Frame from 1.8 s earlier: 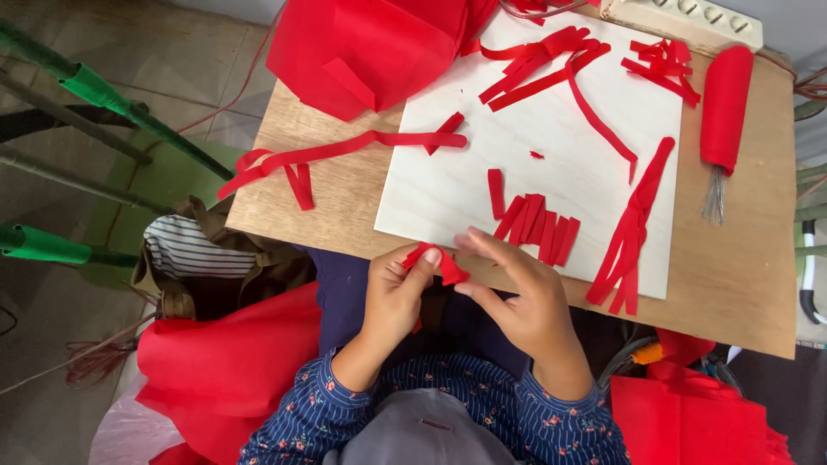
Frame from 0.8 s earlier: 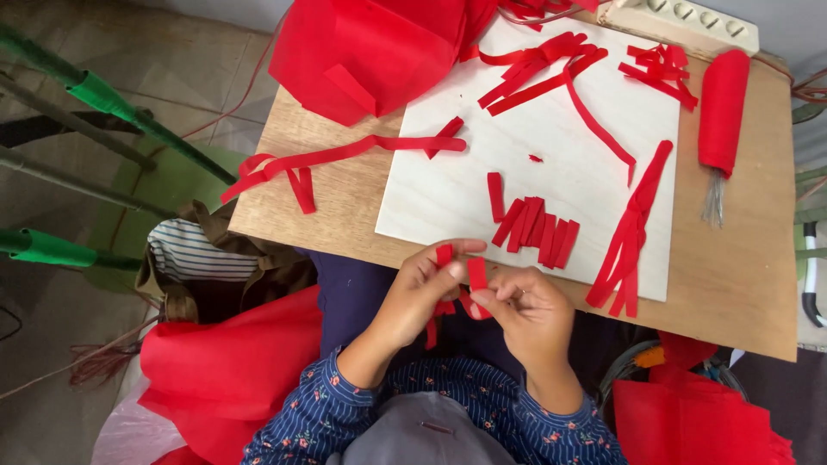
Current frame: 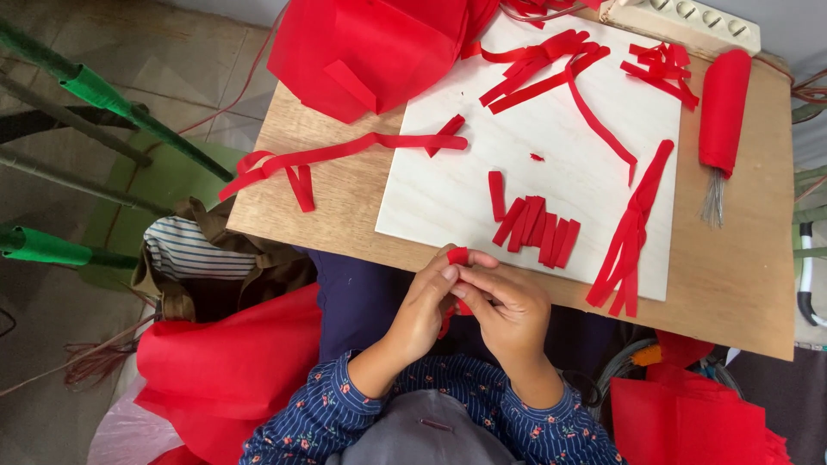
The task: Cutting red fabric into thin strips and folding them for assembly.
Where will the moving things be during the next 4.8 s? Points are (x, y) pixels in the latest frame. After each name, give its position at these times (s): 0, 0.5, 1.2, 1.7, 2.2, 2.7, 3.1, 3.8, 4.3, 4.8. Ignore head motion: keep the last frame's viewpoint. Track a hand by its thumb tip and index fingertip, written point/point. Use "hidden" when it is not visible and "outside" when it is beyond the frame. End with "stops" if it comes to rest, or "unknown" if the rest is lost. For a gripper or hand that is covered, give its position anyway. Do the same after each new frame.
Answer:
bunch of long red fabric strips: (457, 265) (446, 272) (459, 277) (421, 271) (436, 260) (435, 282) (429, 284) (474, 277) (479, 288) (471, 285)
folded red fabric strip: (496, 195) (496, 195) (496, 195) (461, 210) (475, 254) (499, 278) (533, 335) hidden hidden hidden
left hand: (456, 266)/(496, 259) (445, 257)/(469, 262) (458, 278)/(482, 272) (417, 241)/(439, 252) (471, 267)/(462, 260) (471, 291)/(455, 292) (449, 261)/(466, 248) (474, 283)/(497, 290) (485, 300)/(504, 309) (479, 277)/(498, 272)
right hand: (455, 282)/(458, 268) (446, 284)/(449, 268) (490, 224)/(495, 211) (467, 219)/(470, 191) (483, 262)/(493, 242) (543, 267)/(556, 265) (545, 324)/(547, 327) (483, 283)/(482, 283) (479, 289)/(493, 274) (483, 274)/(493, 267)

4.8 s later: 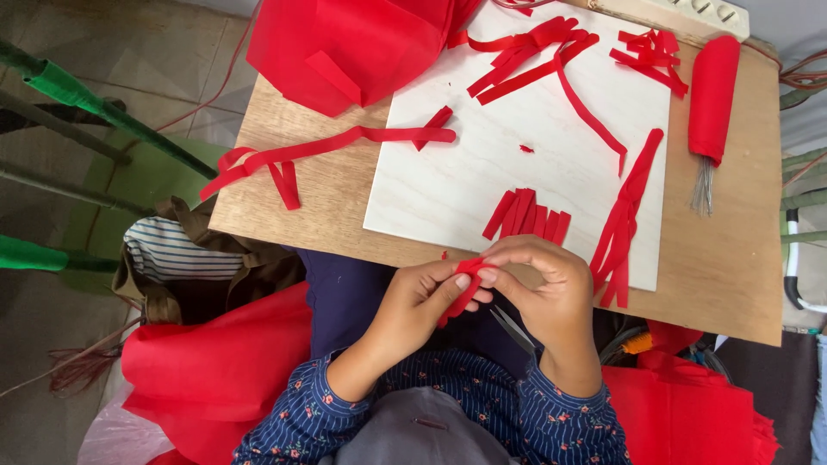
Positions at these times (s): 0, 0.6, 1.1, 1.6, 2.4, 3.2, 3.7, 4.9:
bunch of long red fabric strips: (463, 284) (461, 280) (455, 276) (456, 279) (455, 282) (439, 285) (438, 338) (449, 274)
left hand: (471, 276)/(490, 270) (465, 273)/(466, 267) (456, 261)/(464, 255) (458, 271)/(466, 263) (458, 275)/(468, 268) (429, 247)/(457, 246) (449, 264)/(450, 249) (444, 258)/(454, 262)
right hand: (475, 272)/(485, 265) (476, 259)/(482, 248) (469, 268)/(475, 259) (466, 266)/(485, 259) (465, 273)/(478, 260) (460, 280)/(472, 269) (459, 322)/(469, 296) (437, 280)/(458, 265)

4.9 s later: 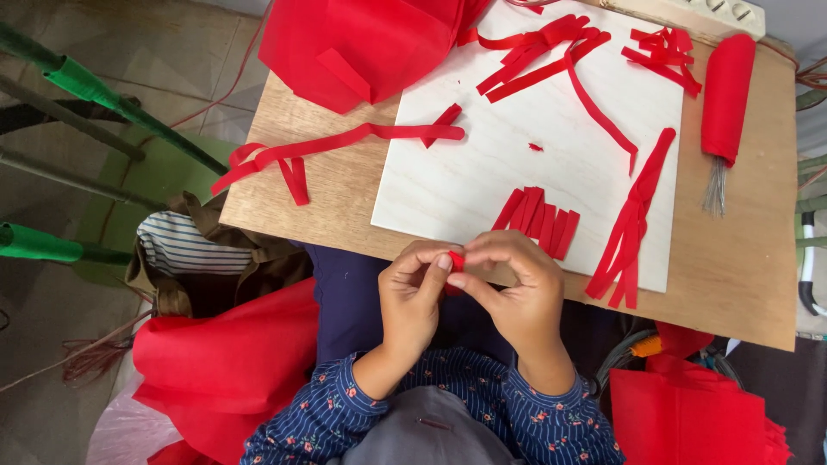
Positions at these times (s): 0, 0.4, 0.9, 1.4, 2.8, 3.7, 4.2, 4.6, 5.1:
black-handled scissors: (519, 326) (519, 326) (519, 326) (519, 326) hidden (538, 354) (540, 388) (510, 323) (478, 290)
bunch of long red fabric strips: (455, 269) (466, 271) (467, 287) (473, 284) (482, 276) (449, 277) (444, 277) (454, 263) (444, 250)
left hand: (450, 253)/(459, 257) (470, 266)/(473, 261) (483, 282)/(498, 302) (477, 286)/(483, 313) (488, 276)/(494, 285) (441, 275)/(455, 285) (444, 255)/(458, 281) (448, 267)/(465, 287) (437, 256)/(454, 277)
right hand: (442, 274)/(464, 260) (468, 255)/(470, 252) (470, 279)/(479, 269) (483, 285)/(480, 261) (485, 272)/(484, 269) (543, 384)/(556, 360) (556, 443)/(549, 387) (485, 389)/(495, 316) (459, 352)/(465, 284)

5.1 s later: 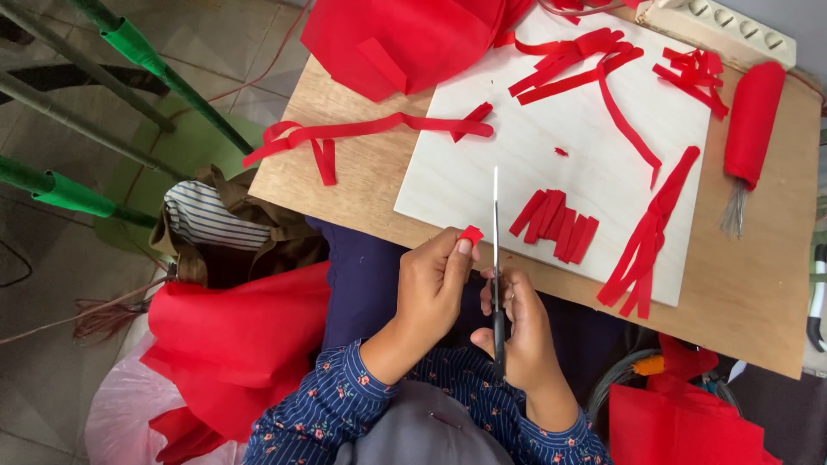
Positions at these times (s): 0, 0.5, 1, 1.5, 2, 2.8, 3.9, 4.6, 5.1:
black-handled scissors: (496, 282) (495, 283) (492, 281) (495, 285) (492, 291) (489, 300) (627, 318) (821, 145) (816, 193)
bunch of long red fabric strips: (470, 236) (484, 244) (481, 244) (481, 248) (473, 253) (464, 265) (550, 329) (677, 288) (679, 308)
left hand: (464, 240)/(477, 264) (478, 248)/(485, 275) (475, 248)/(478, 281) (477, 249)/(469, 280) (471, 251)/(459, 280) (457, 263)/(448, 285) (552, 332)/(548, 342) (603, 439)/(576, 452) (606, 373)/(601, 373)
right hand: (475, 337)/(483, 276) (483, 334)/(480, 275) (482, 330)/(475, 290) (487, 337)/(483, 303) (480, 340)/(482, 308) (489, 358)/(482, 326) (561, 322)/(571, 321) (782, 195)/(816, 161) (805, 242)/outside

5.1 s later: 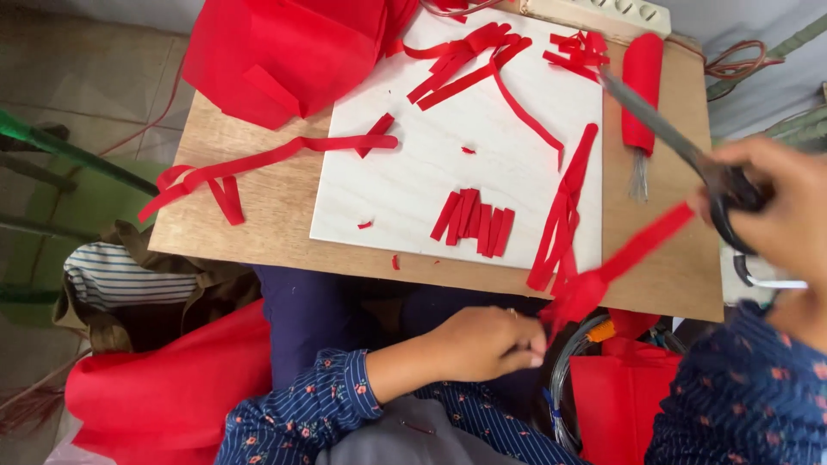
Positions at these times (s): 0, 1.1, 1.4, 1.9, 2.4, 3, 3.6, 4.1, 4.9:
black-handled scissors: (691, 155) (525, 346) (518, 344) (514, 343) stops
bunch of long red fabric strips: (594, 284) (575, 228) stops
folded red fabric strip: (445, 216) (445, 216) (449, 204) (411, 296) (416, 284) (326, 244) (390, 263) (425, 289) (375, 274)
folded red fabric strip: hidden hidden hidden (449, 220) (449, 220) (449, 220) (444, 216) (447, 264) (421, 290)
left hand: (538, 361)/(534, 361) (426, 223)/(422, 216) (447, 223)/(431, 221) (416, 261)/(420, 259) (411, 261)/(406, 259) (300, 216)/(306, 206) (388, 269)/(398, 270) (428, 291)/(435, 284) (375, 278)/(381, 271)
right hand: (692, 202)/(706, 168) (528, 377)/(534, 345) (524, 376)/(537, 334) (427, 304)/(437, 270) (410, 283)/(401, 255) (430, 370)/(436, 376) (461, 226)/(445, 229) (452, 251)/(467, 250) (440, 301)/(446, 289)

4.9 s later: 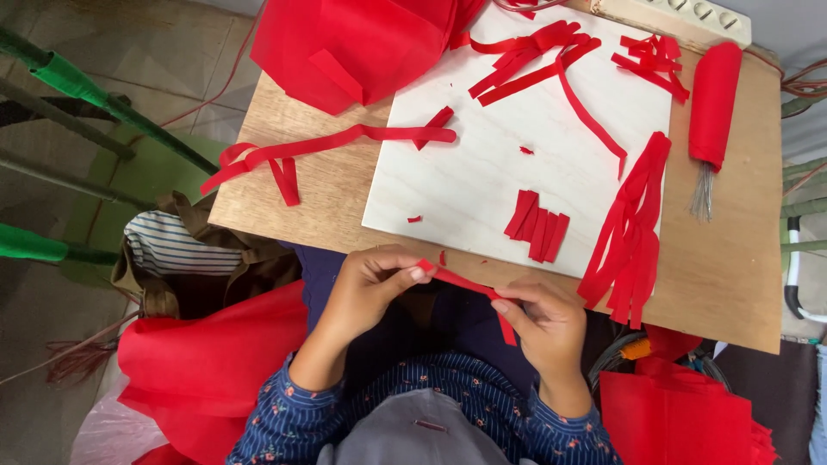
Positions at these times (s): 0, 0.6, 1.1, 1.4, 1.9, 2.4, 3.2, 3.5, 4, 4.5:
folded red fabric strip: (425, 269) (419, 311) (454, 289) (460, 279) (461, 280) (465, 278) (363, 254) (439, 262) (438, 273) (423, 271)
folded red fabric strip: (481, 289) (485, 302) (488, 313) (481, 326) hidden hidden hidden hidden hidden hidden
folded red fabric strip: (518, 214) (518, 214) (518, 214) (518, 214) (518, 214) (518, 214) (518, 214) (519, 216) (533, 242) (470, 287)
left hand: (426, 273)/(430, 267) (420, 318)/(428, 322) (459, 293)/(469, 289) (459, 275)/(458, 270) (448, 265)/(471, 270) (462, 262)/(475, 265) (345, 210)/(356, 212) (440, 263)/(452, 270) (462, 264)/(464, 257) (459, 265)/(454, 253)
right hand: (487, 302)/(495, 290) (490, 353)/(491, 314) (492, 327)/(490, 322) (479, 317)/(473, 304) (467, 302)/(462, 278) (483, 300)/(486, 276) (468, 340)/(465, 333) (528, 231)/(506, 222) (535, 241)/(550, 224) (481, 296)/(484, 268)

